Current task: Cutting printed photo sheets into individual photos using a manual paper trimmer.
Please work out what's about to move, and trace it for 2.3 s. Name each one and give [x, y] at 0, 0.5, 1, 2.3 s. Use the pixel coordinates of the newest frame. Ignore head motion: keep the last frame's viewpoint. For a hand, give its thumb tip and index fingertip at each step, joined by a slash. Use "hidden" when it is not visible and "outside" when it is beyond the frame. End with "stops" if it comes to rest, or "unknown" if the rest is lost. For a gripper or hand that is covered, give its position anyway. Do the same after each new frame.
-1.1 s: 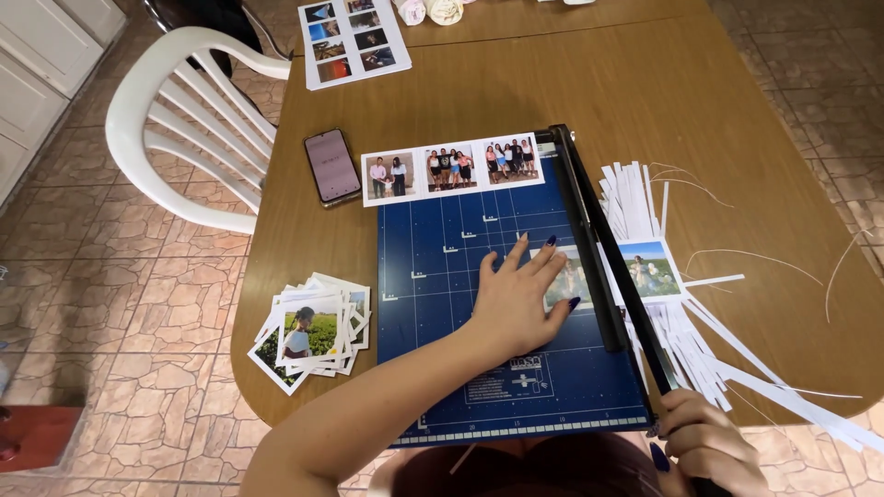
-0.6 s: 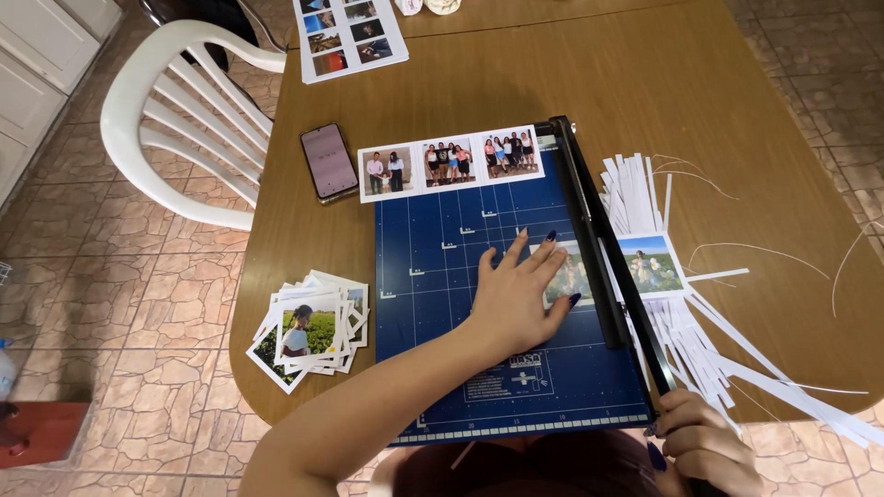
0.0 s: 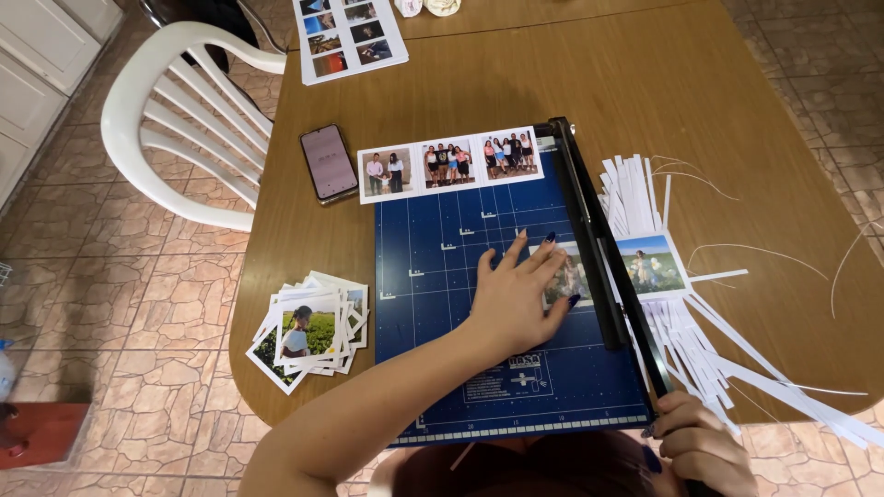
black paper trimmer blade arm: [626, 295] [622, 296] [621, 293] [721, 200]
printed strip of outdoor photos: [586, 272] [572, 275] stops
right hand: [652, 472]/[670, 477] [647, 465]/[666, 478] [646, 460]/[669, 476] [759, 250]/[756, 224]

